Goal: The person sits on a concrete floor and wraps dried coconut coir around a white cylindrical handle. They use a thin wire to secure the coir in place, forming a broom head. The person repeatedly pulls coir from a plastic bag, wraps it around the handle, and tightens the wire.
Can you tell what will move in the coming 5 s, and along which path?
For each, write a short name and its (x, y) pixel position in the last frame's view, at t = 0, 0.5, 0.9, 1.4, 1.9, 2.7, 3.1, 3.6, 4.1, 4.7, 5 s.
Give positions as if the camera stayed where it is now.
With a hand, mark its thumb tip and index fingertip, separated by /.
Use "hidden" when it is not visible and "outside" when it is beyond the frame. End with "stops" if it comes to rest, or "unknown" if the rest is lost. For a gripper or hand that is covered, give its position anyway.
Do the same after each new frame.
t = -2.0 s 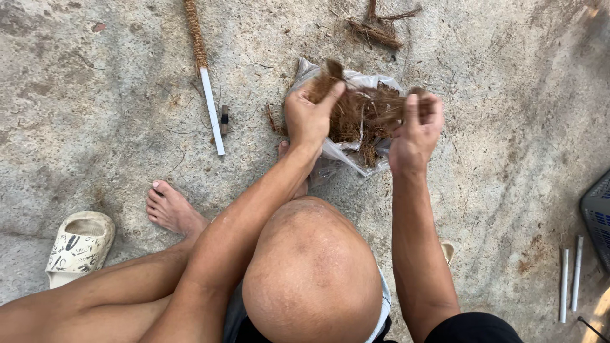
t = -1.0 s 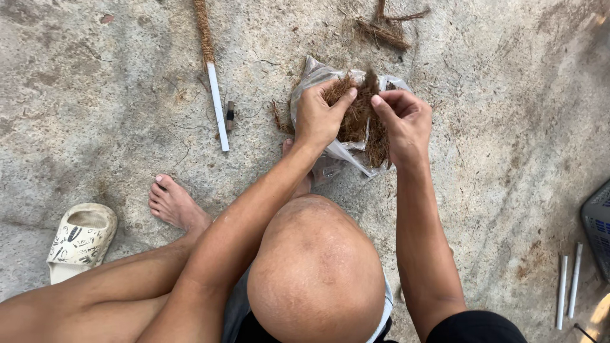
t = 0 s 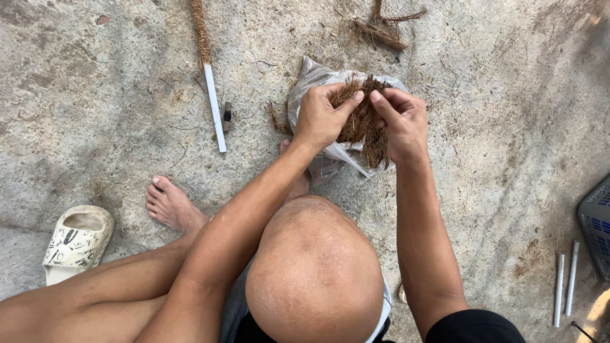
translucent plastic bag of coir: (349, 124) (349, 124) (349, 124) (349, 124) (349, 124) (363, 109) (372, 113) (359, 120) stops
tuft of brown coconut coir: (347, 93) (336, 82) (328, 72) (328, 80) (314, 80) (308, 75) (308, 80) (321, 85) (355, 91) (335, 89) (342, 91)
matted wad of coconut coir: hidden hidden hidden hidden hidden hidden hidden (398, 120) (399, 89) (404, 103) (395, 117)
small red wrapper: hidden hidden hidden hidden hidden hidden hidden (405, 143) (382, 111) (359, 124) (359, 124)
left hand: (361, 98)/(350, 91) (347, 83)/(327, 76) (347, 75)/(335, 72) (348, 80)/(347, 78) (328, 75)/(328, 76) (322, 75)/(324, 74) (322, 76)/(324, 79) (336, 82)/(335, 81) (368, 87)/(363, 99) (351, 88)/(343, 83) (355, 88)/(348, 82)
right hand: (375, 95)/(373, 102) (434, 91)/(428, 100) (412, 111)/(422, 98) (419, 103)/(421, 104) (326, 121)/(322, 111) (324, 93)/(320, 93) (364, 108)/(365, 104) (409, 118)/(408, 108) (394, 93)/(407, 83) (399, 99)/(404, 92) (394, 110)/(399, 96)

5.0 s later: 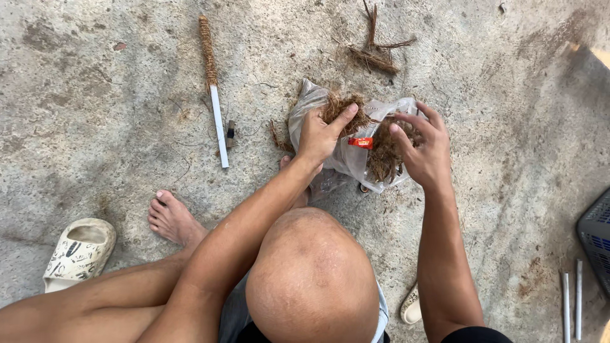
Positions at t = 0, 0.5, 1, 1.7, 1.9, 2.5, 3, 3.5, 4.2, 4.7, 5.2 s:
translucent plastic bag of coir: (358, 141) (358, 141) (358, 141) (358, 141) (358, 141) (362, 137) (352, 125) (327, 121) (338, 120) (329, 123) (336, 123)
tuft of brown coconut coir: (343, 111) (341, 112) (362, 120) (374, 126) (374, 116) (362, 124) (346, 129) (309, 120) (331, 122) (320, 105) (333, 89)
left hand: (355, 109)/(349, 104) (351, 110)/(343, 103) (369, 123)/(363, 118) (384, 130)/(384, 126) (384, 127)/(382, 120) (374, 125)/(374, 111) (339, 138)/(328, 132) (294, 133)/(292, 126) (305, 135)/(306, 130) (302, 106)/(304, 104) (320, 101)/(323, 89)
right hand: (394, 128)/(398, 115) (382, 115)/(382, 112) (388, 131)/(387, 137) (436, 140)/(436, 145) (434, 154)/(447, 143) (379, 159)/(386, 143) (316, 176)/(314, 169) (315, 158)/(315, 161) (365, 135)/(361, 120) (312, 155)/(305, 137) (342, 131)/(369, 99)

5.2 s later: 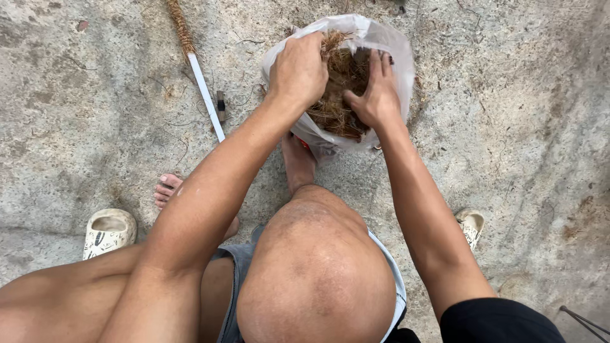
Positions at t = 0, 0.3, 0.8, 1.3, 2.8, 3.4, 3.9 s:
tuft of brown coconut coir: (332, 44) (326, 44) (326, 44) (318, 46) (318, 17) (310, 20) (317, 15)
stringy clump of coconut coir: hidden hidden hidden hidden (352, 78) (341, 72) (419, 38)
left hand: (317, 61)/(319, 45) (317, 63)/(319, 49) (319, 60)/(317, 48) (316, 55)/(313, 49) (319, 26)/(303, 9) (313, 23)/(294, 7) (322, 29)/(318, 22)
right hand: (349, 92)/(381, 47) (343, 107)/(350, 76) (324, 92)/(335, 97) (336, 99)/(327, 75) (374, 102)/(378, 93) (354, 73)/(345, 63) (424, 32)/(424, 23)

